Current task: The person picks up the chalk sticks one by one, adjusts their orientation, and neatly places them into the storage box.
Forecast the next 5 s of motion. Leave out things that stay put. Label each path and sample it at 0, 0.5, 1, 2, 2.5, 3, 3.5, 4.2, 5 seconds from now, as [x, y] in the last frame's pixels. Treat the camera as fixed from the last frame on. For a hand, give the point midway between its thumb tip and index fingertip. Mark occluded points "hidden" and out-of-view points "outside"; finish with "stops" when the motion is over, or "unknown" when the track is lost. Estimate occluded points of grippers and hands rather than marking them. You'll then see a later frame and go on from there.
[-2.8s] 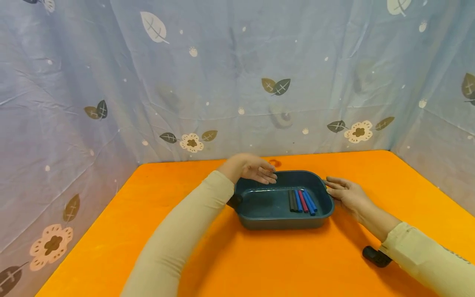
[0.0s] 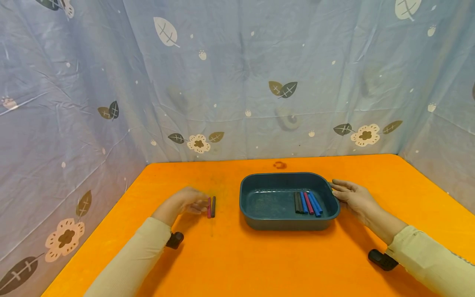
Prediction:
pink chalk stick: [209, 207] [209, 207] [210, 207] [207, 199] [221, 191] [244, 188] [263, 185] [280, 181] [292, 181]
left hand: [209, 202] [209, 206] [212, 205] [208, 198] [223, 188] [245, 185] [266, 182] [283, 178] [296, 178]

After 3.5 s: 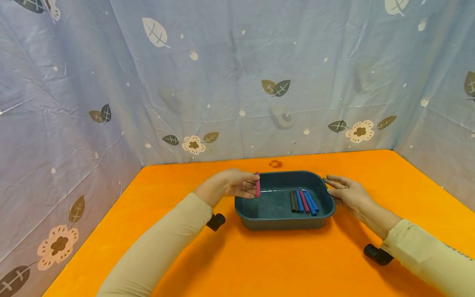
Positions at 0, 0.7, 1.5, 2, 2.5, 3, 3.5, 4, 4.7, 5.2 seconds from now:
pink chalk stick: [258, 185] [274, 180] [287, 180] [289, 192] [289, 201] stops
left hand: [261, 182] [278, 177] [290, 177] [292, 190] [290, 198] [288, 188] [272, 176] [253, 181] [230, 186] [218, 196]

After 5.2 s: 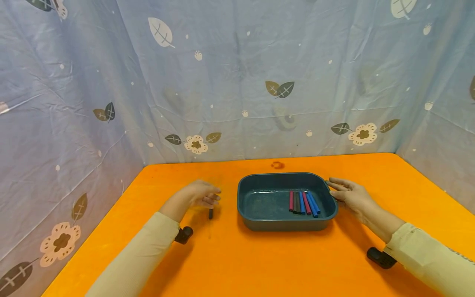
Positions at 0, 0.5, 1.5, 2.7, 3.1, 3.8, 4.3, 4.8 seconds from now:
dark gray chalk stick: [211, 211] [211, 211] [211, 208] [214, 193] [216, 191] [218, 192] [225, 191] [239, 188]
left hand: [220, 197] [212, 200] [213, 207] [216, 196] [218, 192] [221, 191] [228, 191] [241, 188]

